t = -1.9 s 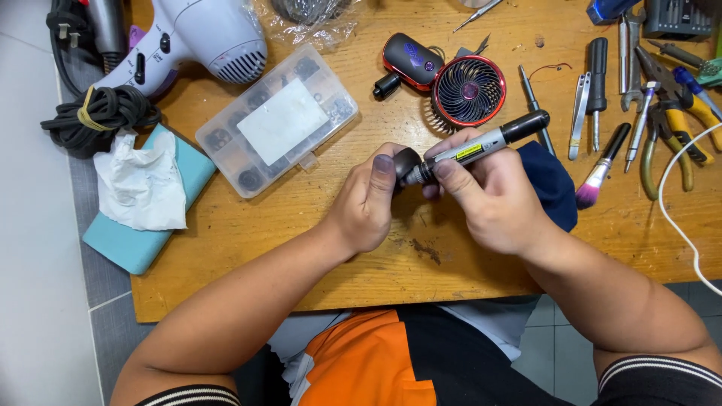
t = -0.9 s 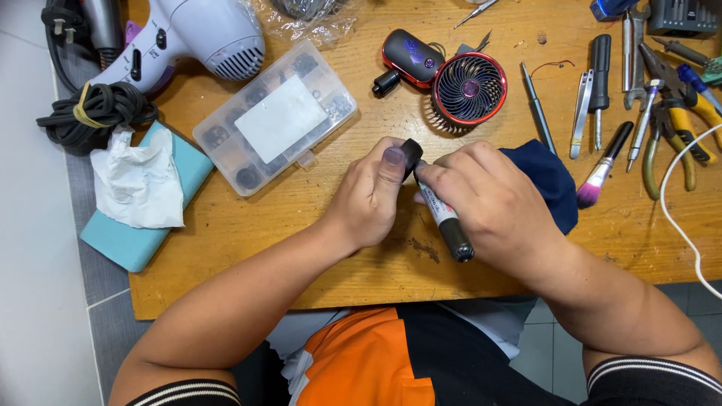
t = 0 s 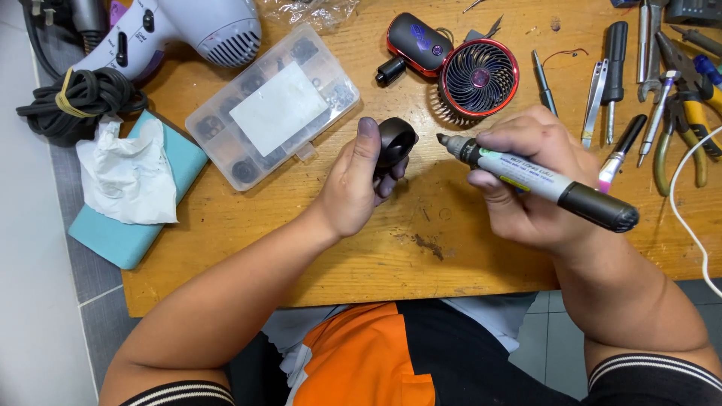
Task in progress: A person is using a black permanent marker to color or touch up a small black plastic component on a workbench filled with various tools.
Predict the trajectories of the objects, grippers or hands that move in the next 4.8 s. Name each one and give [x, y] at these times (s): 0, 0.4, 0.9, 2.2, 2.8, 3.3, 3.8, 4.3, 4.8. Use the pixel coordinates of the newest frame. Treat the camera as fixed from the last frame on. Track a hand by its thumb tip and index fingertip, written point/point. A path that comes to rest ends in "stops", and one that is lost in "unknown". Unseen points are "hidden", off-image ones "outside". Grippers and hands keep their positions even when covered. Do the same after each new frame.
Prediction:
black permanent marker with white label: [530, 178] [515, 172] [484, 177] [501, 142] [504, 172] [496, 189] [475, 171] [482, 150] [483, 151]
small black plastic housing: [394, 143] [396, 148] [413, 155] [414, 161] [411, 157] [403, 154] [394, 180] [420, 155] [413, 149]
left hand: [365, 124]/[400, 177] [371, 121]/[414, 163] [411, 146]/[404, 172] [404, 155]/[416, 172] [393, 157]/[421, 159] [391, 125]/[421, 126] [373, 112]/[435, 197] [380, 124]/[442, 166] [400, 168]/[426, 115]
right hand: [473, 176]/[487, 141] [462, 177]/[471, 142] [434, 182]/[444, 158] [455, 162]/[445, 147] [448, 180]/[456, 152] [450, 188]/[451, 160] [434, 212]/[442, 156] [426, 190]/[457, 117] [440, 187]/[460, 115]

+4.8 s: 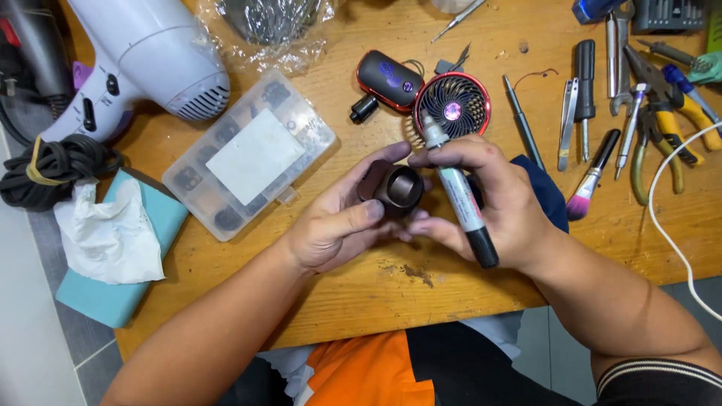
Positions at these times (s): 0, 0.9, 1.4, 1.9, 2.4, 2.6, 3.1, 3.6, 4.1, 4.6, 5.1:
black permanent marker with white label: [458, 192] [463, 240] [466, 245] [507, 205] [477, 204] [470, 199] [489, 186] [478, 183] [472, 208] [482, 210] [485, 224]
small black plastic housing: [391, 187] [383, 201] [388, 198] [398, 196] [404, 198] [403, 193] [400, 192] [402, 195] [396, 189] stops
left hand: [379, 211]/[402, 149] [371, 172]/[419, 186] [384, 186]/[416, 166] [401, 228]/[407, 161] [408, 230]/[412, 166] [403, 226]/[409, 165] [399, 223]/[406, 164] [402, 226]/[409, 167] [396, 224]/[395, 160] [392, 220]/[393, 153] [396, 224]/[398, 153]
right hand: [420, 229]/[433, 158] [416, 234]/[413, 203] [419, 233]/[419, 205] [450, 221]/[447, 186] [431, 222]/[431, 198] [426, 216]/[429, 194] [437, 210]/[448, 179] [434, 207]/[439, 184] [421, 218]/[439, 193] [426, 215]/[440, 192] [433, 231]/[451, 206]

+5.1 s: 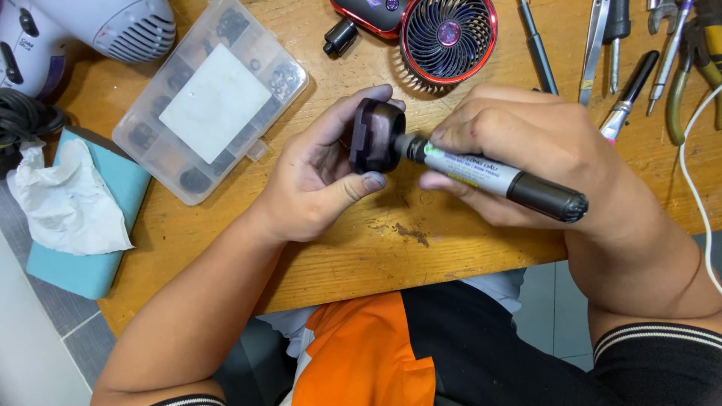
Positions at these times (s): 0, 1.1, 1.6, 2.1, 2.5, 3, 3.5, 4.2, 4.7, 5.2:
black permanent marker with white label: [485, 174] [476, 165] [474, 154] [476, 137] [474, 147] [475, 155] [484, 160] [491, 152] [538, 133] [481, 193]
small black plastic housing: [377, 136] [392, 146] [389, 141] [388, 140] [387, 139] [391, 145] [392, 146] [393, 149] [376, 139] [371, 136]
left hand: [382, 179]/[382, 93] [388, 175]/[400, 108] [390, 172]/[395, 100] [389, 173]/[393, 95] [390, 174]/[392, 93] [395, 181]/[397, 104] [394, 184]/[401, 107] [388, 189]/[395, 111] [368, 176]/[392, 102] [355, 164]/[398, 112]
right hand: [421, 185]/[443, 153] [428, 182]/[440, 156] [425, 163]/[432, 140] [419, 166]/[428, 129] [418, 157]/[436, 131] [422, 158]/[431, 136] [424, 159]/[437, 142] [434, 187]/[433, 154] [458, 166]/[462, 124] [413, 190]/[426, 160]

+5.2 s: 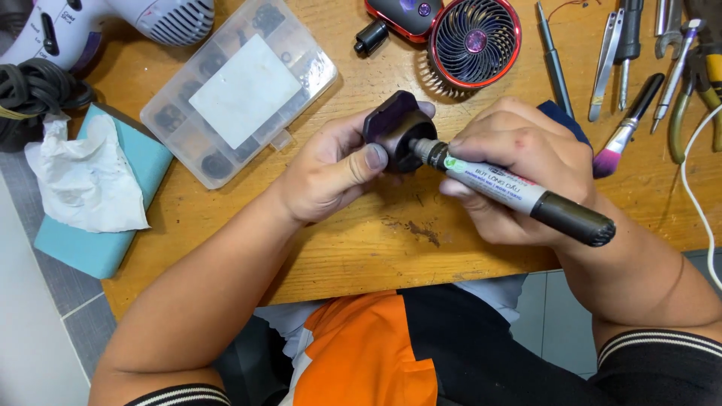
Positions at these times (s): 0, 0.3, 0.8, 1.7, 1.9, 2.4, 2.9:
black permanent marker with white label: [505, 188] [568, 204] [469, 237] [473, 198] [475, 195] [613, 101] [553, 55]
small black plastic housing: [398, 132] [399, 137] [404, 149] [404, 142] [406, 139] [421, 150] [414, 135]
left hand: [384, 156]/[423, 112] [376, 159]/[428, 123] [371, 130]/[422, 162] [374, 128]/[422, 153] [377, 125]/[420, 147] [412, 157]/[421, 144] [405, 128]/[382, 97]
right hand: [440, 183]/[454, 155] [486, 212]/[496, 163] [414, 224]/[420, 193] [416, 206]/[418, 173] [419, 200]/[420, 171] [561, 86]/[577, 34] [513, 59]/[522, 8]

